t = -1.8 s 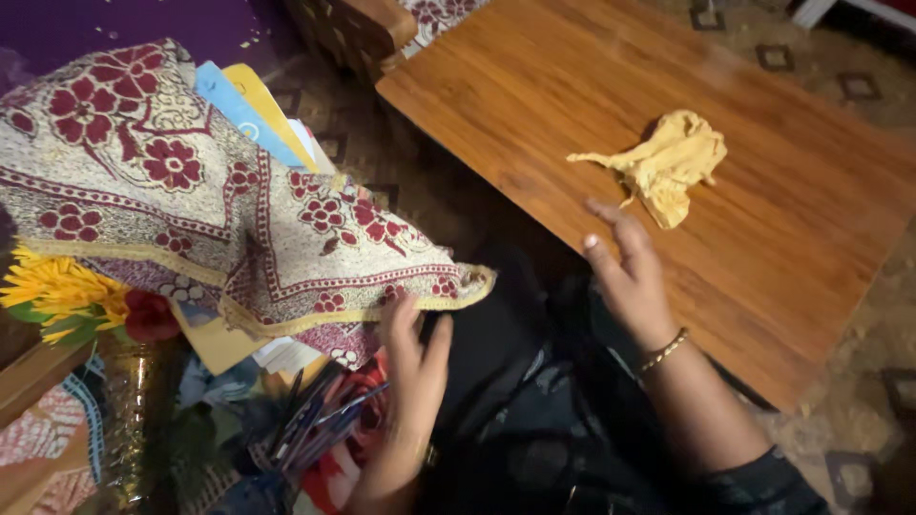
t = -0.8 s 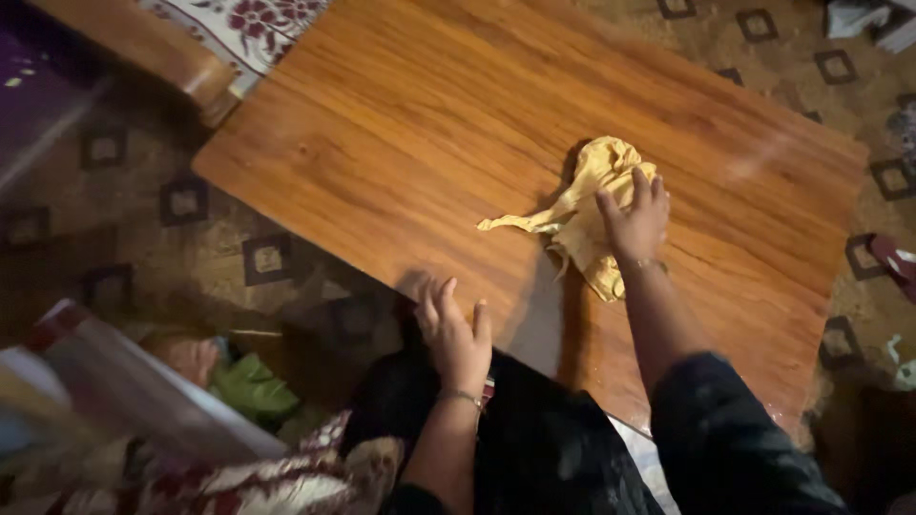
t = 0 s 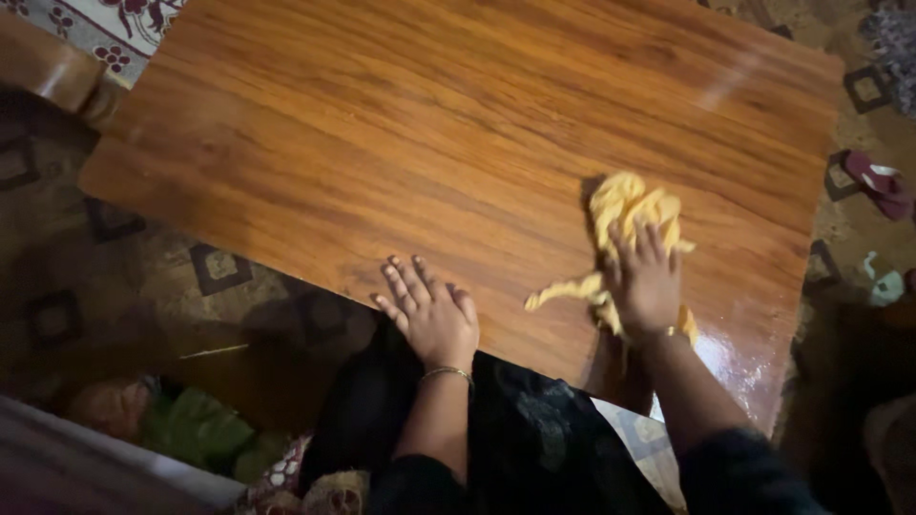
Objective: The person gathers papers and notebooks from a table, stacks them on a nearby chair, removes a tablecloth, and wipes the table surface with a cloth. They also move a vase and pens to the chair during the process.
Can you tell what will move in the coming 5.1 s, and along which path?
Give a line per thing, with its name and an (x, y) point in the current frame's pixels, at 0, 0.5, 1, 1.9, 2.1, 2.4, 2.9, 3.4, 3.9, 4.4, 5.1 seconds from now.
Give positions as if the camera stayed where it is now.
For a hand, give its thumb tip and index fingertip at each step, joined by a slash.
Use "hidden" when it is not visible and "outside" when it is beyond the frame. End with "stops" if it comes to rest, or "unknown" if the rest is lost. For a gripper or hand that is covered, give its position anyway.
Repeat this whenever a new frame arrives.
yellow wiping cloth: (633, 240) (544, 267) (709, 154) (666, 213) (560, 208) (600, 312) (648, 227) (721, 365) (680, 296) (787, 309) (690, 337)
left hand: (454, 288)/(411, 260) (457, 272)/(419, 255) (461, 266)/(420, 246) (455, 262)/(420, 244) (456, 263)/(421, 244) (451, 262)/(418, 243) (450, 264)/(418, 246) (454, 263)/(422, 243) (454, 265)/(422, 245) (453, 261)/(420, 242) (451, 261)/(400, 244)
right hand: (599, 262)/(608, 226) (531, 305)/(530, 267) (666, 167)/(689, 141) (629, 233)/(643, 202) (538, 242)/(543, 206) (586, 354)/(589, 315) (618, 249)/(630, 219) (689, 394)/(701, 357) (656, 330)/(665, 295) (751, 323)/(769, 305) (669, 366)/(679, 328)

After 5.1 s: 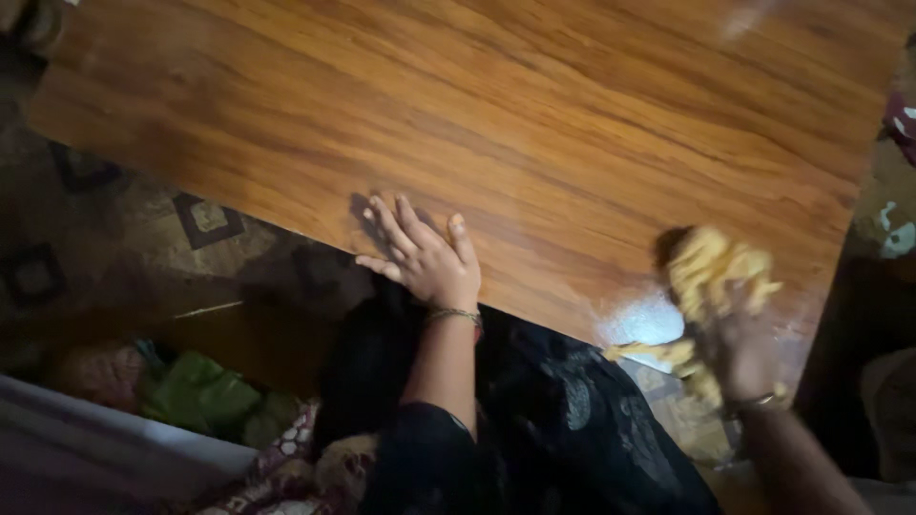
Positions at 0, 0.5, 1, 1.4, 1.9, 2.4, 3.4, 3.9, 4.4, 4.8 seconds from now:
yellow wiping cloth: (716, 289) (534, 153) (658, 220) (513, 151) (616, 174) (446, 253) (500, 173) (370, 25) (496, 158) (375, 79)
left hand: (457, 216)/(398, 198) (459, 222)/(405, 202) (458, 222)/(410, 205) (456, 224)/(412, 204) (364, 232)/(311, 228) (296, 288)/(310, 242) (338, 227)/(299, 201) (333, 223)/(299, 225) (316, 230)/(288, 226) (287, 233)/(278, 234)
right hand: (689, 319)/(701, 280) (523, 202)/(525, 165) (637, 257)/(642, 213) (507, 203)/(503, 163) (592, 210)/(593, 172) (459, 299)/(437, 261) (501, 206)/(494, 183) (364, 77)/(352, 30) (502, 208)/(495, 186) (380, 145)/(363, 116)

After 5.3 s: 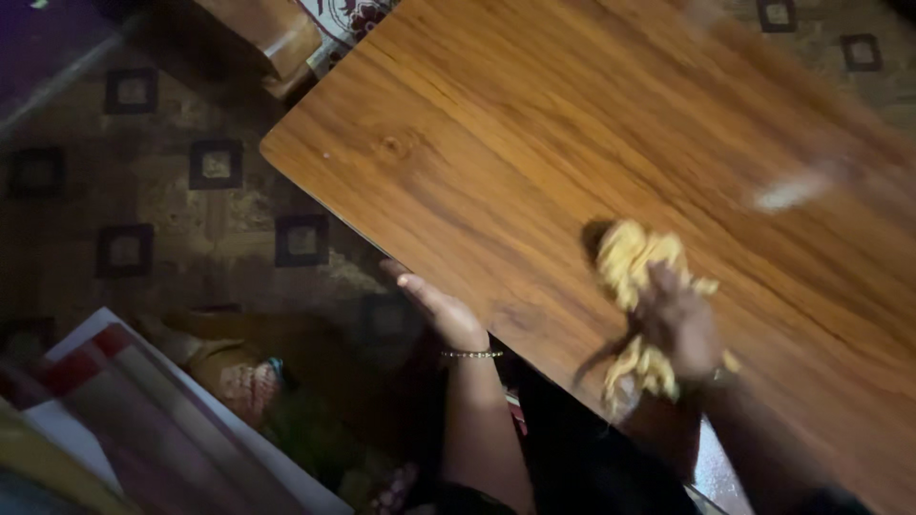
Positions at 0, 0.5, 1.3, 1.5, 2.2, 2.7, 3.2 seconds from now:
yellow wiping cloth: (646, 283) (470, 149) (440, 72) (368, 80) (318, 102) (278, 114) (542, 60)
right hand: (630, 314)/(627, 281) (472, 187)/(452, 153) (432, 102)/(427, 71) (373, 130)/(345, 86) (333, 143)/(326, 141) (273, 143)/(257, 98) (524, 73)/(531, 44)

